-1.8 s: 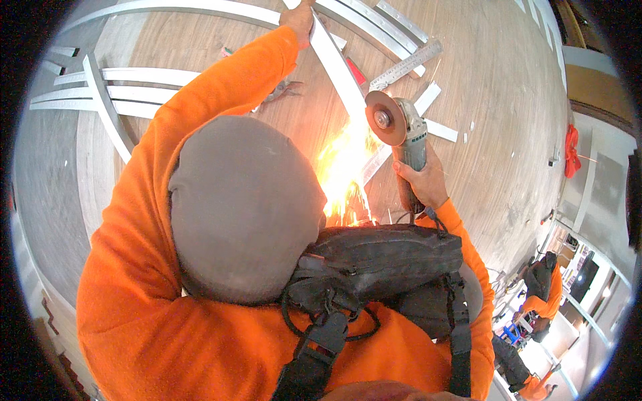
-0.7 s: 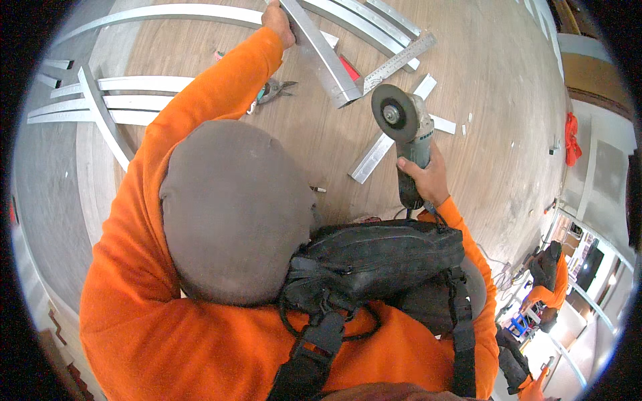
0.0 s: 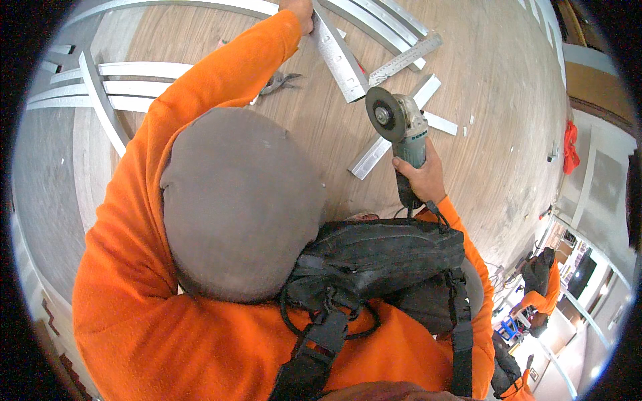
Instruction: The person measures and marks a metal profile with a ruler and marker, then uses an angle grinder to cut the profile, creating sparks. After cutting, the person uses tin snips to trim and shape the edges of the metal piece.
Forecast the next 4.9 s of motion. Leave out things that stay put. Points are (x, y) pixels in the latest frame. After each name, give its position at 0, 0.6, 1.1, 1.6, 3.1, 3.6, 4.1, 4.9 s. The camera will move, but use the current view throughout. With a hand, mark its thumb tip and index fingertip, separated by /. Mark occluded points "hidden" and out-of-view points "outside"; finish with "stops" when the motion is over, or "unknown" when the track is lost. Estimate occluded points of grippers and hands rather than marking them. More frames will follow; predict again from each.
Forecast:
square metal profile: (329, 38) (329, 38) (327, 39) (327, 39) (320, 35) (320, 34) (320, 36) (316, 32)

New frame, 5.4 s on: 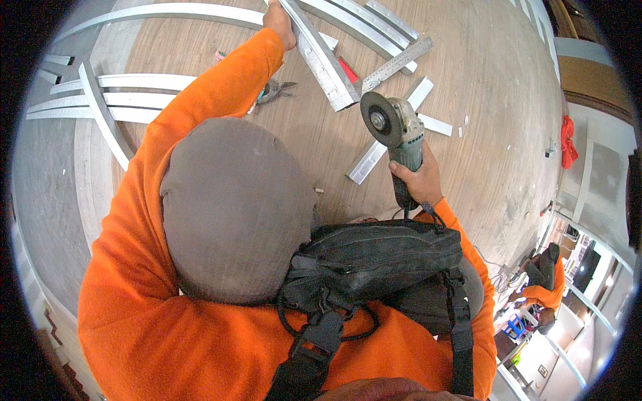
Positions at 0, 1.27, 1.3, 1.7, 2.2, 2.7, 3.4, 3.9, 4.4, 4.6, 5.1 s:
angle grinder: (404, 144) (401, 144) (401, 144) (400, 145) (401, 144) (399, 141) (399, 140) (454, 159) (455, 175) (451, 179) (450, 178)
square metal profile: (309, 38) (315, 39) (314, 39) (314, 40) (315, 40) (314, 43) (318, 42) (255, 13) (156, 39) (141, 44) (120, 63)
left hand: (273, 1)/(295, 3) outside/(295, 1) outside/(296, 1) outside/(296, 2) outside/(297, 3) (276, 4)/(295, 9) (277, 1)/(297, 5) outside (134, 32)/(144, 31) (116, 43)/(127, 42) (97, 57)/(108, 54)
right hand: (391, 163)/(406, 140) (388, 164)/(405, 139) (388, 164)/(404, 139) (388, 164)/(404, 139) (388, 163)/(403, 135) (385, 161)/(399, 135) (387, 160)/(404, 134) (451, 162)/(443, 161) (459, 174)/(445, 173) (454, 177)/(447, 181) (451, 177)/(446, 182)

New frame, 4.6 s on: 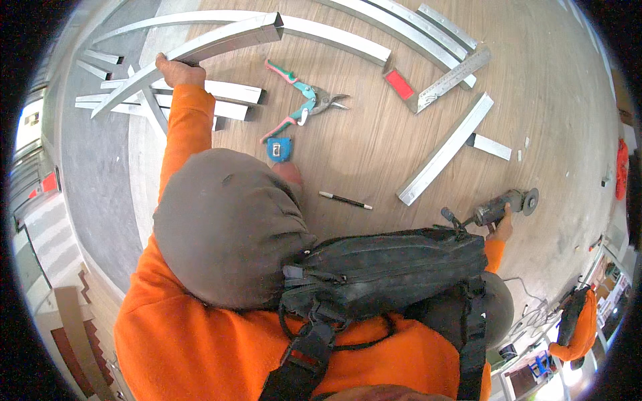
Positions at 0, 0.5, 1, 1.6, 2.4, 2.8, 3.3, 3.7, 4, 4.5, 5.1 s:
angle grinder: (505, 206) (505, 204) (502, 208) (495, 217) stops
square metal profile: (187, 53) (167, 71) (152, 76) (158, 71) (161, 51) (174, 52) (170, 43) hidden hidden hidden hidden
teal and pink tin snips: (307, 101) (307, 101) (307, 101) (387, 82) (399, 101) (400, 107) (421, 109) (470, 8) hidden hidden hidden
left hand: (159, 54)/(173, 51) (141, 67)/(154, 62) (130, 76)/(144, 67) (136, 72)/(150, 63) (149, 35)/(155, 34) (166, 31)/(150, 35) (160, 27)/(150, 24) unknown
right hand: (508, 203)/(501, 206) (506, 203)/(501, 207) (357, 140)/(338, 120) (394, 110)/(406, 96) (411, 117)/(420, 92) (387, 132)/(434, 111) (416, 133)/(441, 107) (443, 76)/(441, 26) (578, 63)/(516, 8) unknown

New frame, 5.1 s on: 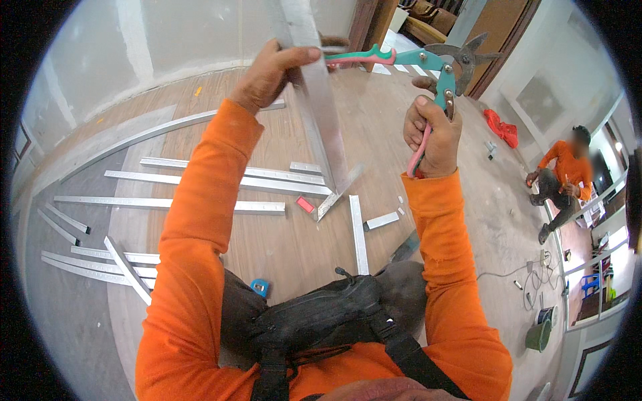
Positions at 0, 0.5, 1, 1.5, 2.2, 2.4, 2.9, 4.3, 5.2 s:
square metal profile: (309, 65) (345, 85) (264, 95) (224, 103) (244, 108) (248, 112) (300, 132) (219, 100) (246, 113)
teal and pink tin snips: (439, 68) (439, 81) (389, 140) (321, 188) (325, 188) (328, 190) (318, 193) (324, 188) (326, 188)
left hand: (313, 53)/(323, 46) (366, 90)/(370, 90) (229, 38)/(241, 49) (154, 43)/(167, 48) (170, 25)/(181, 28) (201, 12)/(212, 17) (360, 90)/(354, 53) (116, 54)/(154, 37) (122, 43)/(163, 29)
right hand: (419, 98)/(411, 83) (415, 106)/(418, 63) (380, 161)/(378, 144) (325, 216)/(317, 200) (324, 206)/(323, 193) (328, 206)/(328, 198) (313, 207)/(325, 211) (328, 213)/(326, 201) (329, 209)/(323, 198)

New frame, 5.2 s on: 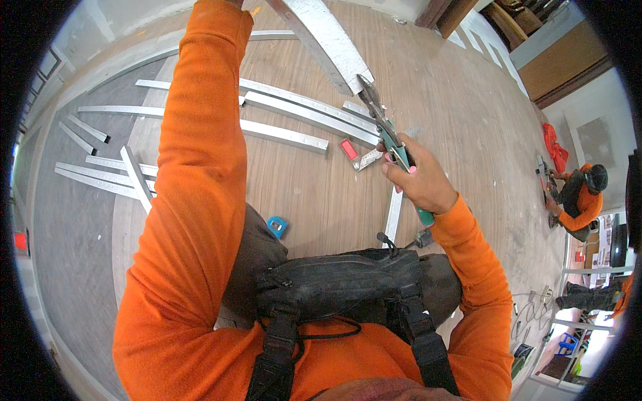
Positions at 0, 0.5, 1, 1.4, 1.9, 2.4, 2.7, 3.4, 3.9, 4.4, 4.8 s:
square metal profile: (319, 30) (326, 36) (353, 41) (383, 48) (395, 54) (380, 45) (422, 60) (433, 58) outside outside outside
teal and pink tin snips: (391, 140) (387, 139) (390, 145) (390, 135) (394, 127) (407, 123) (404, 118) (424, 118) (427, 112) (430, 112) (436, 110)
right hand: (388, 165)/(384, 150) (387, 158)/(390, 153) (387, 165)/(388, 162) (380, 147)/(381, 144) (385, 136)/(380, 143) (394, 129)/(389, 134) (386, 122)/(394, 130) (409, 118)/(406, 125) (417, 125)/(402, 112) (416, 129)/(404, 117) (428, 123)/(408, 107)

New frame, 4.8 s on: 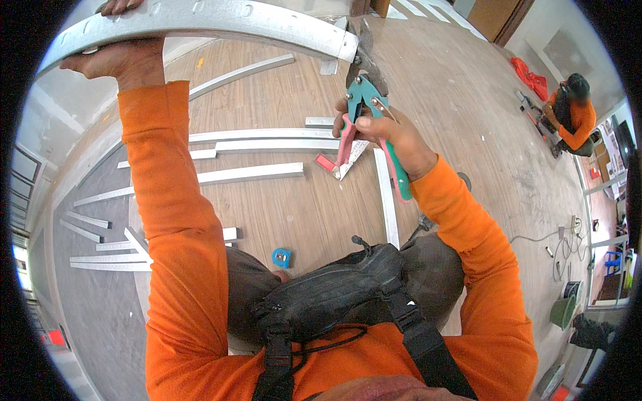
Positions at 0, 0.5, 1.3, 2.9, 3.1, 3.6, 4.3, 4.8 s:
square metal profile: (186, 17) (184, 16) (188, 18) (272, 40) (267, 35) (258, 28) (219, 37) (216, 35)
teal and pink tin snips: (366, 100) (366, 99) (367, 100) (375, 106) (378, 105) (395, 98) (375, 81) (363, 73)
left hand: (59, 73)/(97, 22) (63, 72)/(97, 23) (82, 54)/(116, 18) unknown
right hand: (360, 118)/(341, 109) (357, 117)/(342, 108) (354, 115)/(345, 119) (360, 120)/(376, 113) (364, 120)/(377, 116) (377, 110)/(385, 97) (357, 106)/(382, 79) (353, 106)/(374, 90)

